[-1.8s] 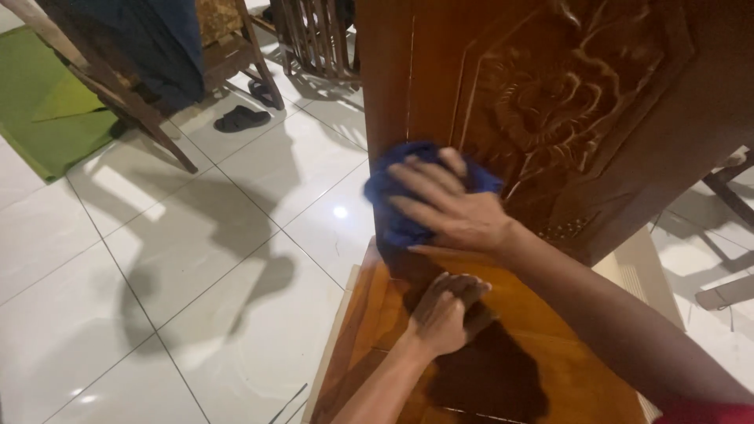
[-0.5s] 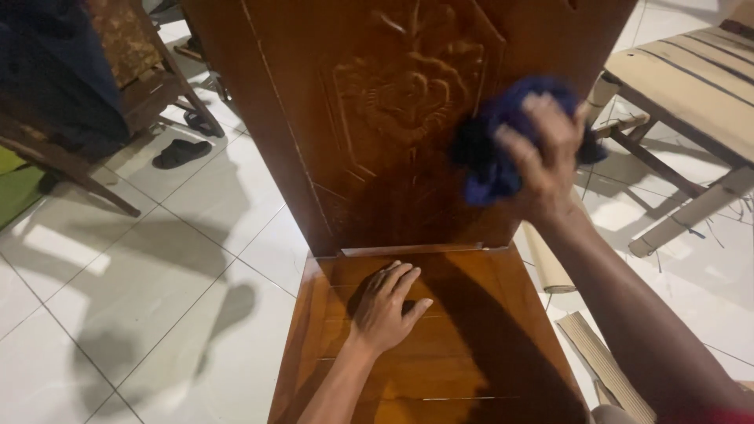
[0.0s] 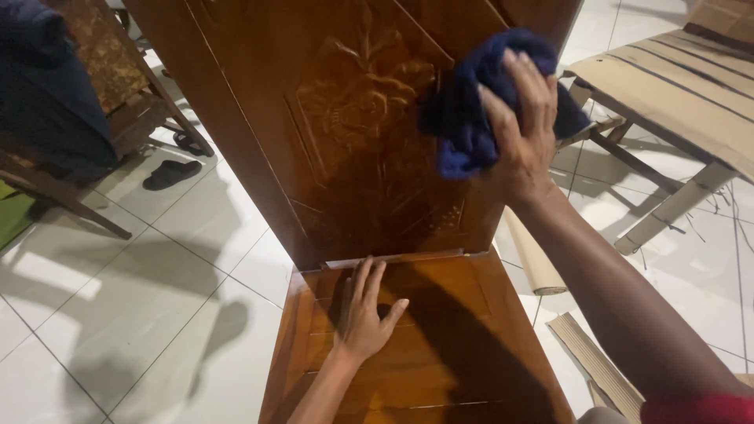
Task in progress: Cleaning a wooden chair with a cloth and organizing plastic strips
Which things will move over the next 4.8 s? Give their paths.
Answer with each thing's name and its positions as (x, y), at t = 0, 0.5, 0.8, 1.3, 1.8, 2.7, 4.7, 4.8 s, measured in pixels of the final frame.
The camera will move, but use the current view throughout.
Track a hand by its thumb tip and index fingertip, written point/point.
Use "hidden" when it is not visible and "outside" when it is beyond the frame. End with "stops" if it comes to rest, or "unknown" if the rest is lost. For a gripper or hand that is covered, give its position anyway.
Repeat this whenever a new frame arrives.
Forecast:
dark blue cloth: (495, 104) (526, 31) (503, 47) (478, 30) (450, 10) (302, 81) (367, 76) (361, 120)
left hand: (406, 300)/(382, 263) (373, 265)/(368, 244) (278, 194)/(262, 186) (267, 187)/(285, 201) (281, 220)/(298, 209) (291, 244)/(317, 229) (297, 236)/(308, 233) (296, 238)/(306, 232)
right hand: (445, 121)/(473, 87) (466, 66)/outside (453, 94)/(476, 36) unknown

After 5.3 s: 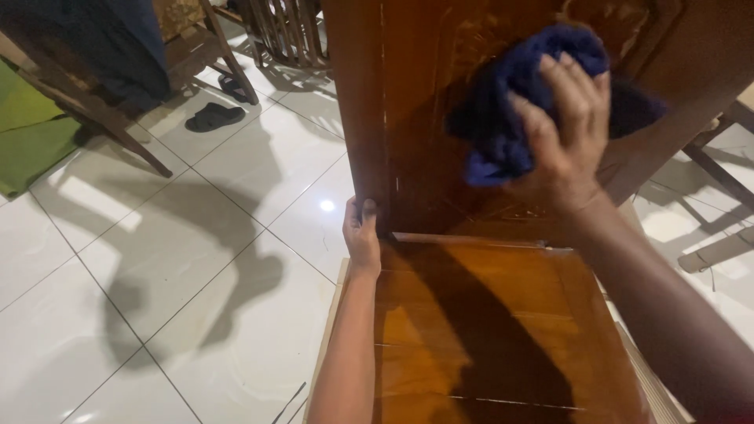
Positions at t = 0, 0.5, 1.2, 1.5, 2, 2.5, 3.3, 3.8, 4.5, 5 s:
dark blue cloth: (530, 104) (517, 49) (501, 82) (487, 60) (472, 103) (522, 151) (592, 85) (519, 112) (436, 144) (430, 100)
left hand: (369, 203)/(376, 194) (369, 201)/(373, 191) (367, 201)/(374, 193) (368, 200)/(375, 190) (366, 203)/(372, 193) (365, 200)/(369, 190) (367, 200)/(373, 191) (367, 196)/(373, 189) (355, 195)/(375, 190) (356, 212)/(369, 193)
right hand: (486, 122)/(499, 107) (490, 45)/(530, 4) (470, 113)/(474, 84) (475, 77)/(485, 21) (464, 105)/(450, 94) (512, 157)/(505, 139) (568, 76)/(611, 45) unknown

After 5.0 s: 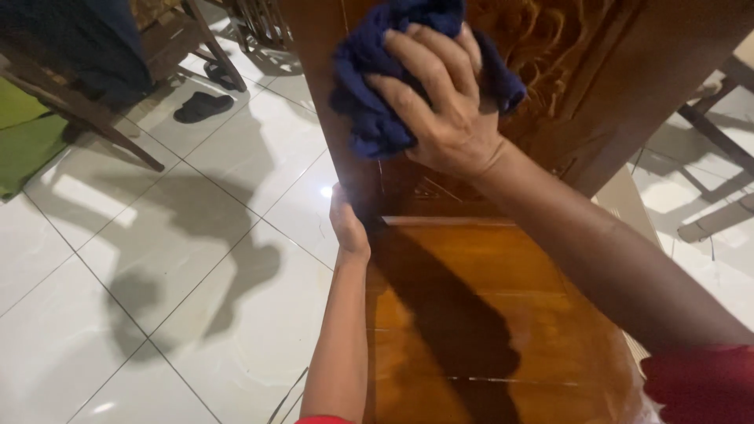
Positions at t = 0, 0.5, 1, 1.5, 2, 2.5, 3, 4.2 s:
dark blue cloth: (406, 77) (385, 188) (364, 222) (357, 288) (345, 389) outside outside outside
left hand: (344, 198)/(357, 177) (323, 190)/(352, 167) (299, 180)/(326, 165) (341, 215)/(347, 208) (277, 347)/(315, 322) (249, 416)/(301, 367) outside/(254, 370) outside
right hand: (362, 109)/(372, 87) (379, 198)/(362, 193) (363, 250)/(347, 219) (353, 336)/(336, 294) (367, 409)/(332, 393) outside outside outside

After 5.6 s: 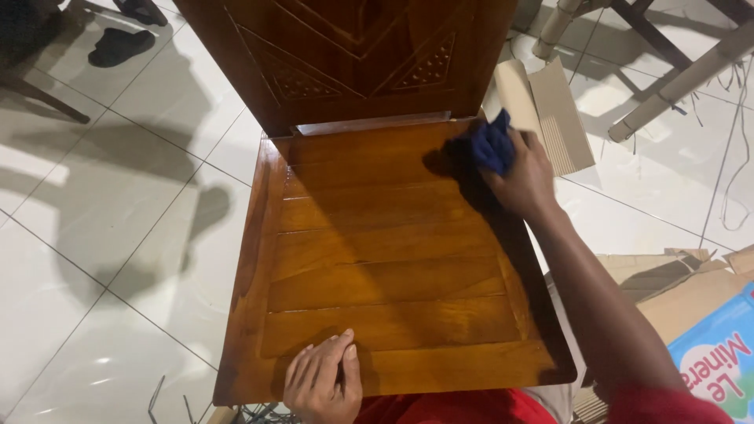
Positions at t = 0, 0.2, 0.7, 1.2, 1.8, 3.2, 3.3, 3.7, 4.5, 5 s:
dark blue cloth: (492, 144) (467, 140) (464, 239) (498, 307) (502, 290) (477, 330) (475, 349) (511, 356) outside (366, 416)
left hand: (348, 344)/(346, 336) (344, 342)/(342, 335) (344, 341)/(340, 332) (345, 342)/(342, 337) (345, 349)/(344, 344) (335, 354)/(334, 346) (331, 357)/(331, 349) (348, 367)/(338, 349) (307, 349)/(299, 336) (187, 384)/(196, 347)
right hand: (486, 169)/(501, 135) (442, 164)/(460, 123) (467, 275)/(450, 234) (496, 346)/(474, 298) (479, 334)/(478, 276) (476, 369)/(469, 300) (475, 374)/(470, 314) (505, 361)/(531, 316) (534, 381)/(554, 374) (367, 386)/(362, 385)

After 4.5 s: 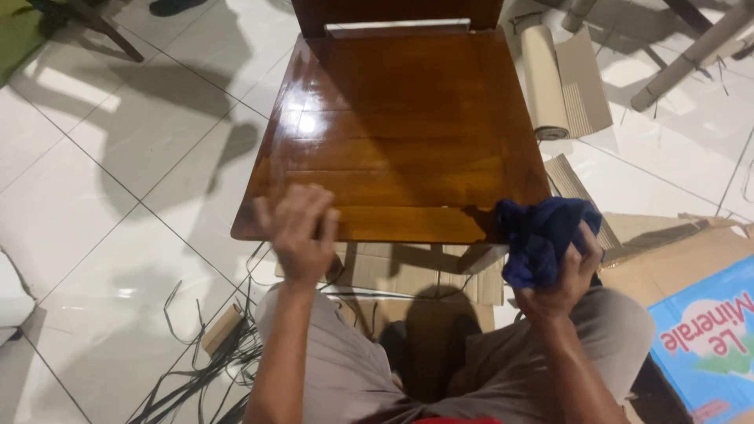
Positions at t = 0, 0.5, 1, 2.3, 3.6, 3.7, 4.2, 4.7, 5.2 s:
dark blue cloth: (544, 238) (381, 242) (235, 226) (649, 266) (598, 354) (598, 354) hidden hidden hidden
carved glossy wooden chair: (398, 100) (398, 100) (398, 100) (398, 100) (400, 106) (396, 108) (405, 108) (404, 111) (420, 98)
left hand: (332, 207)/(326, 192) (228, 217)/(235, 196) (175, 227)/(205, 204) (515, 278)/(519, 279) (484, 255)/(483, 254) (464, 246)/(459, 245) (312, 232)/(318, 231) (233, 188)/(248, 168) (277, 101)/(301, 100)
right hand: (531, 244)/(550, 237) (381, 246)/(377, 242) (229, 242)/(214, 236) (627, 274)/(662, 266) (529, 276)/(543, 252) (554, 253)/(558, 233) (546, 220)/(546, 205) (574, 197)/(559, 187) (604, 150)/(586, 147)

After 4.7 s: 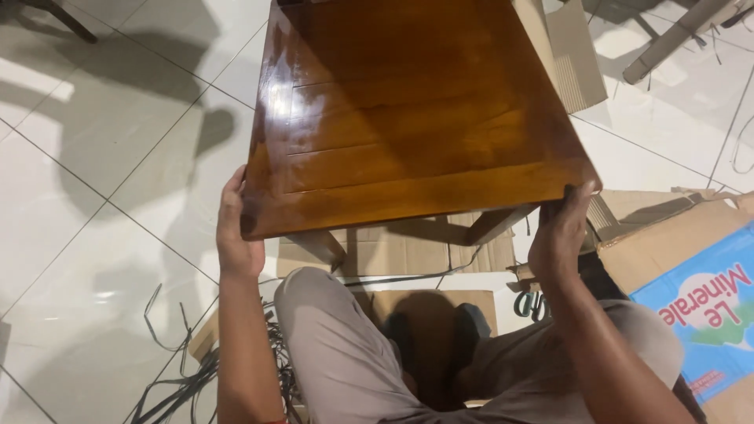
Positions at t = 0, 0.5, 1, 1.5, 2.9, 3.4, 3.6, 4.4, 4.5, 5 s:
carved glossy wooden chair: (406, 94) (419, 79) (429, 76) (433, 75) (347, 79) (343, 71) stops
narrow brown cardboard piece: (548, 253) (548, 253) (548, 253) (548, 253) (548, 253) (548, 253) (548, 253) (556, 266) (553, 263) (563, 283)
left hand: (231, 189)/(245, 165) (270, 90)/(293, 87) (282, 91)/(301, 87) (294, 93)/(311, 90) (351, 158)/(353, 155) (417, 186)/(423, 200) (489, 220)/(480, 225) (511, 257)/(508, 259) stops
right hand: (599, 179)/(575, 167) (620, 127)/(596, 123) (498, 152)/(560, 142) (498, 138)/(576, 117) (504, 53)/(499, 48) (532, 147)/(527, 143) (550, 229)/(550, 225) (539, 295)/(541, 288) (540, 288)/(542, 283) (561, 283)/(565, 280)

